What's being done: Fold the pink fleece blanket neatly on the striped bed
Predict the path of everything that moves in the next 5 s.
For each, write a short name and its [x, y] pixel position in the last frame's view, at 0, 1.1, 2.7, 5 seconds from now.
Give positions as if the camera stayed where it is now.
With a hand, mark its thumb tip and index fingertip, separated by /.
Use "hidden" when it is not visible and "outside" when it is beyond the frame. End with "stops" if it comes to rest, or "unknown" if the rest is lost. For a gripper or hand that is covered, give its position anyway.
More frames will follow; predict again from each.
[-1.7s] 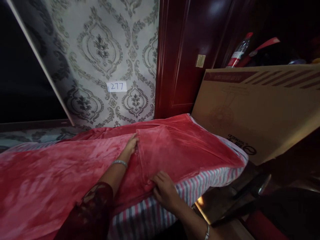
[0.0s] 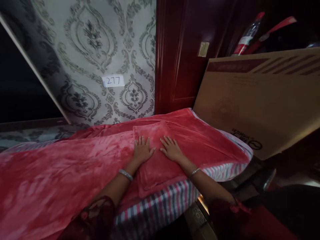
pink fleece blanket: [93, 170] [95, 172] [89, 178] [121, 169]
left hand: [154, 148]/[149, 138] [146, 136]/[139, 131] [158, 175]/[153, 156] [25, 165]/[14, 163]
right hand: [161, 147]/[160, 138] [156, 135]/[157, 130] [159, 153]/[158, 144] [160, 156]/[159, 146]

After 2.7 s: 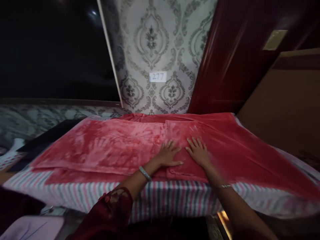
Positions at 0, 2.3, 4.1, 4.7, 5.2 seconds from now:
pink fleece blanket: [130, 147] [154, 147] [149, 147] [149, 147] [152, 148]
left hand: [184, 164]/[181, 147] [103, 124]/[99, 121] [146, 166]/[150, 162] [142, 166]/[150, 160] [150, 170]/[155, 165]
right hand: [187, 147]/[188, 139] [187, 150]/[188, 141] [152, 125]/[154, 123] [154, 123]/[153, 117] [155, 124]/[156, 119]

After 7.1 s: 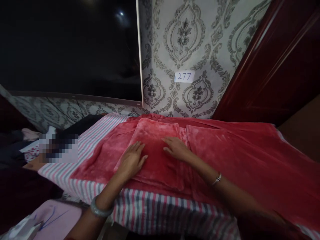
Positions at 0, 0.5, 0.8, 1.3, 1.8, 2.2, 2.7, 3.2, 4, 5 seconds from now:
pink fleece blanket: [173, 159] [167, 158] [164, 156] [169, 155] [175, 157] [178, 154] [178, 151] [180, 153] [175, 152] [178, 153]
left hand: [145, 155]/[144, 144] [143, 166]/[145, 149] [144, 170]/[144, 152] [143, 166]/[144, 152] [145, 163]/[144, 150] [151, 158]/[149, 147] [185, 188]/[185, 170] [182, 186]/[185, 170] [181, 183]/[181, 166] [201, 200]/[205, 187]
right hand: [164, 149]/[160, 140] [138, 130]/[136, 125] [141, 128]/[142, 123] [153, 127]/[155, 122] [169, 138]/[170, 130] [185, 156]/[184, 143] [192, 173]/[189, 161] [192, 176]/[188, 164] [178, 159]/[174, 148] [258, 181]/[256, 170]

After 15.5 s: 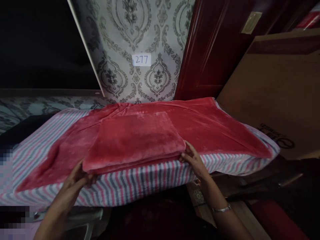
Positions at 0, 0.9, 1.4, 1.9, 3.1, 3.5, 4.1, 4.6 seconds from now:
left hand: [93, 172]/[92, 161] [85, 162]/[87, 162] [97, 162]/[93, 164] [90, 154]/[88, 152] [132, 131]/[127, 122] [129, 128]/[124, 122] [128, 129]/[124, 123] [128, 128]/[123, 120]
right hand: [181, 153]/[182, 140] [187, 144]/[188, 147] [181, 145]/[182, 147] [183, 143]/[183, 139] [146, 126]/[145, 118] [148, 125]/[148, 119] [147, 125]/[148, 120] [149, 124]/[149, 118]

